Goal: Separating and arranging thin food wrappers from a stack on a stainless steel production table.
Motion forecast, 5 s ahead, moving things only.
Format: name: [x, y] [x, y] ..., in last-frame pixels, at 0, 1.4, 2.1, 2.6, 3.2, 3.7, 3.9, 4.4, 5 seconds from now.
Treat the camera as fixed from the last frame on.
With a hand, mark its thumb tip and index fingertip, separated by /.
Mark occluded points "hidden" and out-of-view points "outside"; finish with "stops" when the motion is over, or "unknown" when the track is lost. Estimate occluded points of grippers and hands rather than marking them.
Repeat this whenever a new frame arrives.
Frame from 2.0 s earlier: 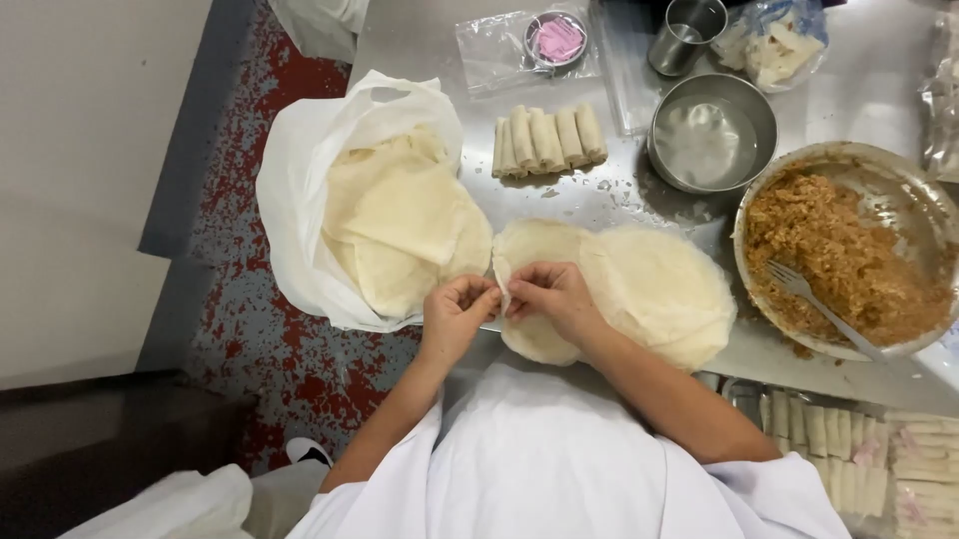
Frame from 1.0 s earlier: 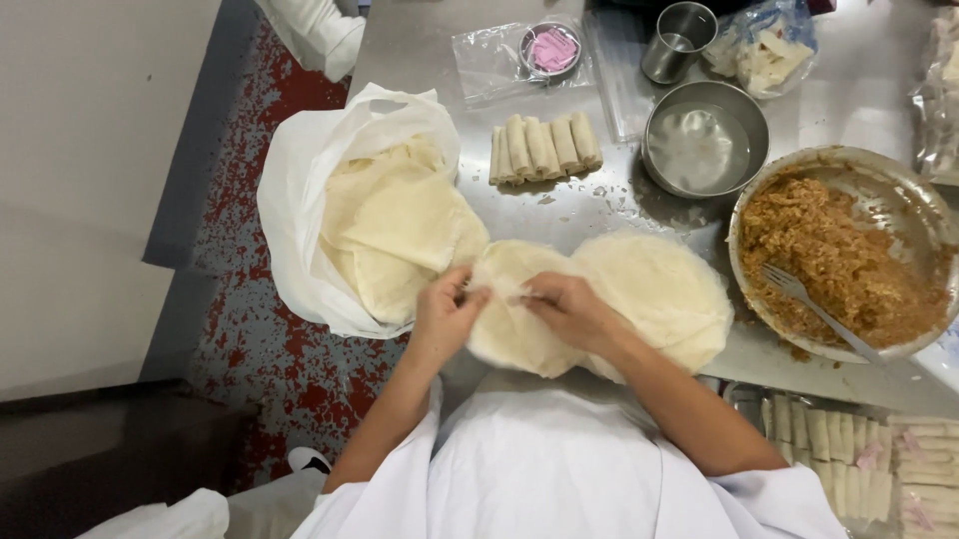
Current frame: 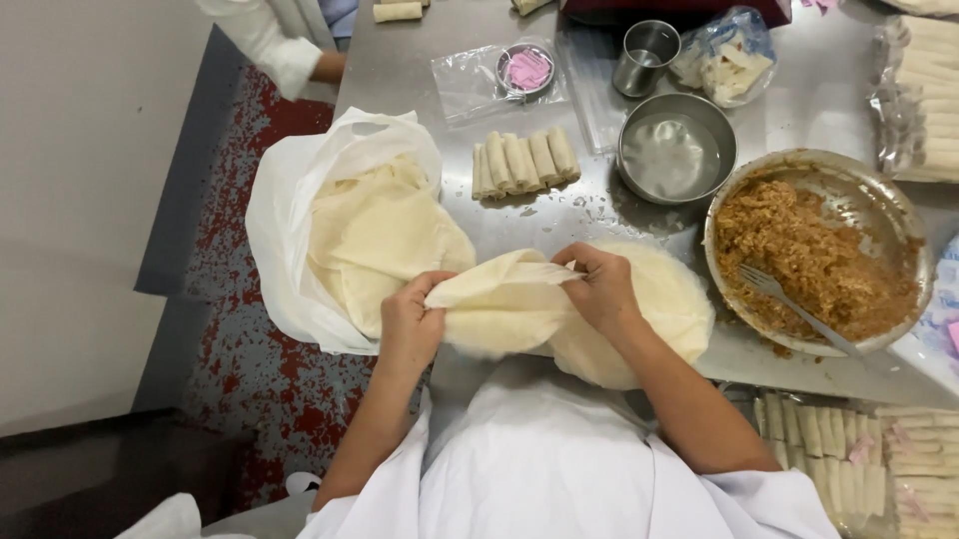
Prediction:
thin round pale wrapper: [494, 307] [427, 279] [410, 265] stops
thin round pale wrapper: [527, 292] [621, 303] [551, 280] [557, 272] [551, 275] [551, 277] [552, 275] [566, 281] [538, 307]
left hand: [440, 294]/[456, 279] [389, 285]/[403, 286] [493, 321]/[496, 306] [521, 317]/[521, 313] [518, 320]/[519, 322] [511, 319]/[513, 318] [513, 319]/[513, 320] [515, 323]/[515, 314] [497, 308]/[507, 292]
right hand: [560, 279]/[552, 264] [636, 340]/[623, 312] [571, 281]/[571, 264] [524, 316]/[522, 304] [523, 320]/[523, 320] [523, 315]/[521, 316] [520, 317]/[520, 318] [535, 304]/[529, 298] [552, 273]/[542, 265]

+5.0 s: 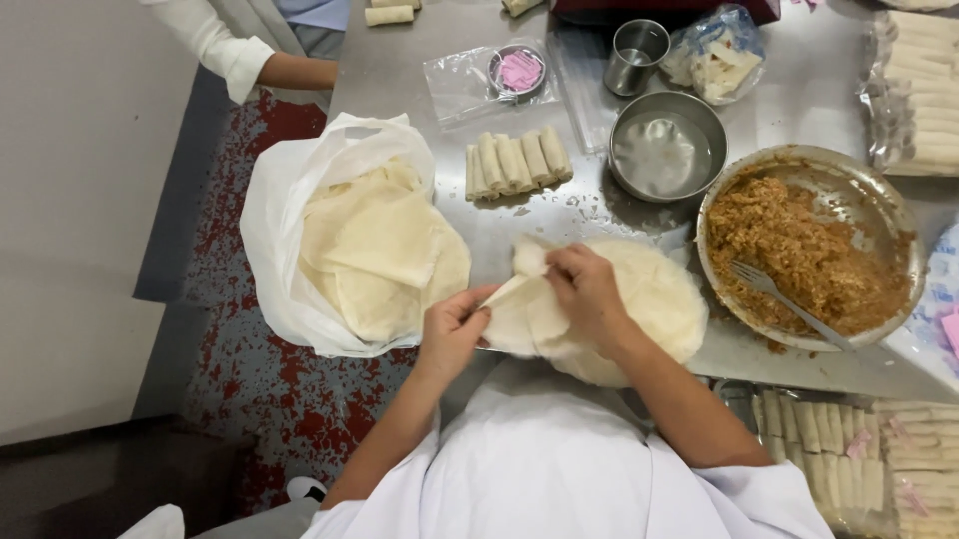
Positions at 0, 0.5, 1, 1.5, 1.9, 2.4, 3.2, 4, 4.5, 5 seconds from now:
thin round pale wrapper: [532, 307] [663, 289] [807, 333] [577, 308] [571, 317] [576, 307] [575, 306] [554, 332] [554, 330] [575, 297]
thin translucent round wrapper: hidden [516, 291] [486, 280] stops
left hand: [491, 309]/[500, 292] [458, 267]/[458, 274] [459, 288]/[443, 262] [508, 325]/[515, 318] [500, 318]/[505, 321] [514, 337]/[510, 326] [513, 325]/[514, 314] [519, 313]/[521, 306] [538, 306]/[539, 301] [426, 258]/[424, 260]
right hand: [545, 272]/[535, 264] [729, 279]/[741, 256] [806, 323]/[838, 270] [552, 322]/[549, 309] [542, 330]/[539, 320] [529, 342]/[525, 331] [564, 313]/[558, 301] [557, 309]/[555, 292] [565, 298]/[560, 307] [716, 270]/[719, 267]

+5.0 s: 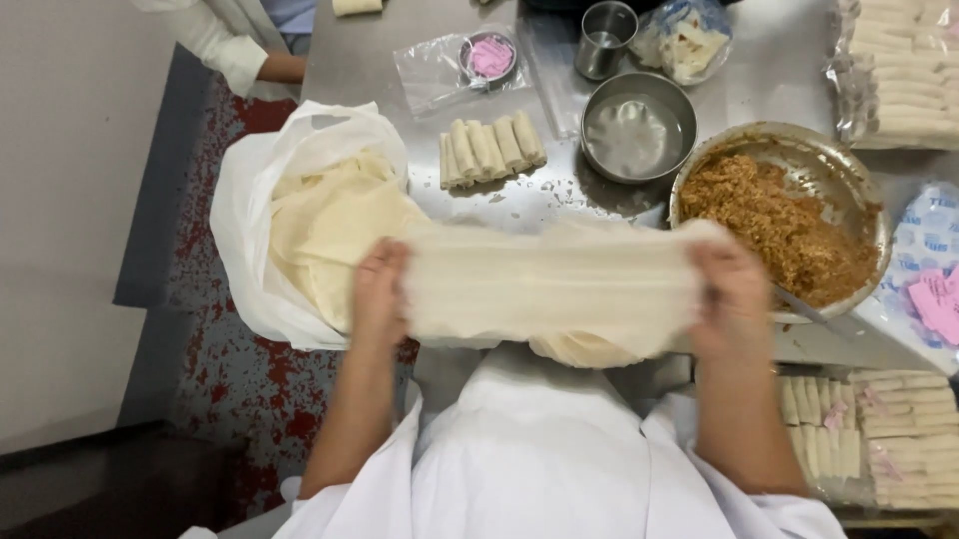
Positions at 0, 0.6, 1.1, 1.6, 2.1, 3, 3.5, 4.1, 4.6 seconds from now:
thin round pale wrapper: [360, 237] [360, 237] [360, 237] [376, 263] [389, 260] [372, 250] stops
thin round pale wrapper: [554, 281] [608, 287] stops
thin translucent round wrapper: [463, 267] [463, 267] [463, 267] [463, 267] [463, 267] [452, 291] [480, 317] [503, 255] [514, 240]
left hand: [404, 248]/[402, 250] [527, 319]/[527, 295] [468, 363]/[473, 354] [443, 326]/[444, 321] [462, 329]/[463, 327] [414, 305]/[425, 302] [443, 275]/[459, 254] [449, 279]/[468, 268] [490, 277]/[489, 276]
right hand: [690, 249]/[693, 246] [615, 297]/[616, 246] [592, 250]/[589, 221] [449, 333]/[442, 315] [459, 303]/[450, 301] [460, 368]/[454, 365] [509, 278]/[514, 275] [516, 240]/[515, 216] [487, 295]/[489, 266]

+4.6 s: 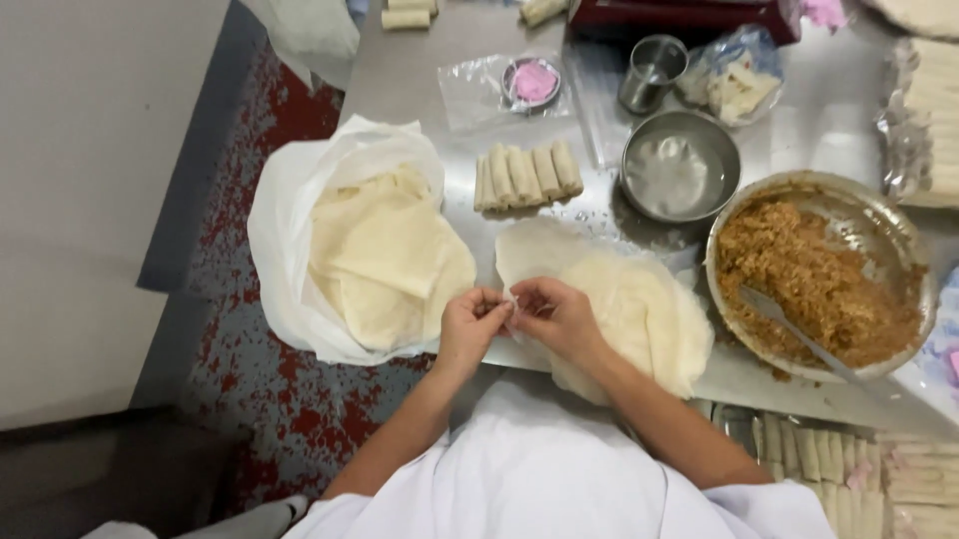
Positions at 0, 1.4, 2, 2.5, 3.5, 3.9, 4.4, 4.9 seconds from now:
thin translucent round wrapper: [542, 269] [519, 281] [522, 270] [529, 278] [533, 282] [528, 283] [529, 315] [523, 324]
left hand: [513, 302]/[512, 300] [493, 309]/[499, 305] [517, 317]/[510, 311] [512, 311]/[510, 300] [503, 308]/[499, 304] [502, 305]/[505, 303] [493, 302]/[498, 290] [499, 312]/[494, 301]
right hand: [509, 320]/[513, 290] [523, 296]/[518, 280] [507, 311]/[510, 287] [525, 305]/[523, 285] [528, 307]/[519, 295] [516, 306]/[514, 282] [529, 295]/[517, 292] [525, 294]/[516, 294]

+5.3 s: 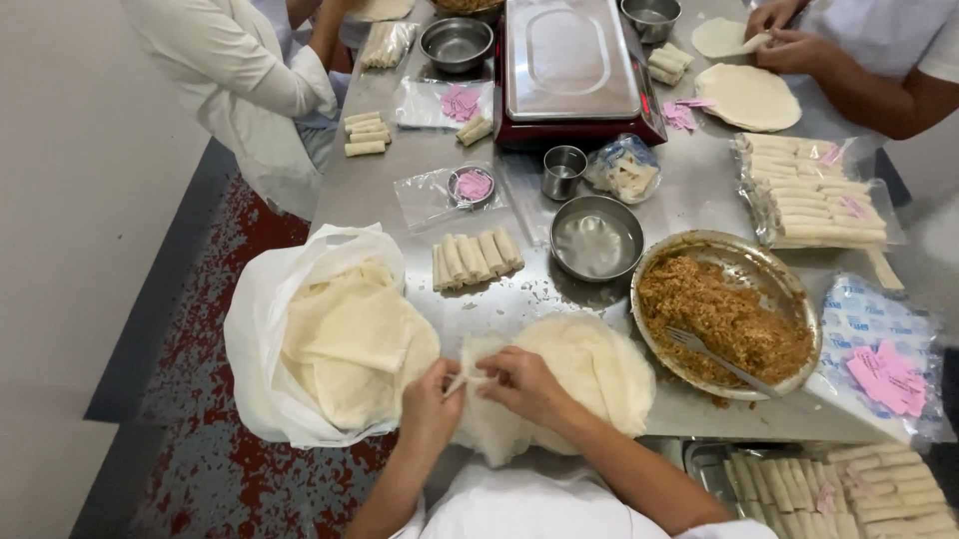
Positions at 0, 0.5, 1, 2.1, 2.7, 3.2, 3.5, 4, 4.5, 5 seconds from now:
thin translucent round wrapper: [491, 401] [489, 399] [483, 402] [473, 373] [470, 353] [490, 387] [491, 373] [492, 369] [610, 383] [582, 373]
left hand: [462, 381]/[461, 375] [452, 386]/[458, 367] [456, 370]/[460, 361] [447, 356]/[447, 341] [441, 351]/[448, 340] [477, 389]/[468, 379] [451, 376]/[462, 361] [424, 344]/[428, 357] [436, 319]/[445, 308] [465, 367]/[466, 353]
right hand: [486, 380]/[480, 373] [491, 377]/[481, 371] [499, 362]/[492, 351] [507, 345]/[502, 337] [504, 330]/[499, 328] [489, 380]/[489, 365] [520, 357]/[513, 336] [549, 334]/[549, 339] [615, 359]/[613, 361] [626, 326]/[620, 313]

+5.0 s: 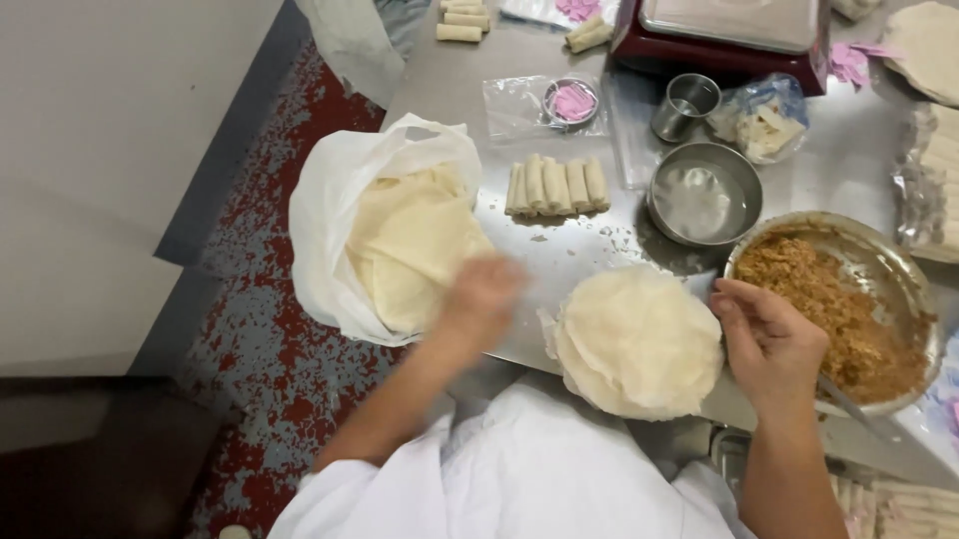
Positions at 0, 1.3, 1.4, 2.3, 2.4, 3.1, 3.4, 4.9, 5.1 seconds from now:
thin round pale wrapper: [420, 252] [538, 304] [544, 301] [543, 314] [541, 312] [515, 333] [519, 335] [714, 359] [662, 339]
left hand: [523, 298]/[527, 284] [486, 303]/[491, 306] [494, 305]/[496, 303] [495, 301]/[492, 290] [508, 306]/[497, 287] [502, 307]/[505, 289] [502, 294]/[509, 292] [383, 182]/[390, 194] [536, 203]/[534, 203]
right hand: [723, 302]/[720, 286] [504, 313]/[503, 301] [501, 314]/[500, 300] [530, 302]/[523, 292] [526, 314]/[516, 303] [527, 308]/[520, 300] [522, 317]/[520, 310] [730, 344]/[711, 306] [717, 336]/[716, 301]

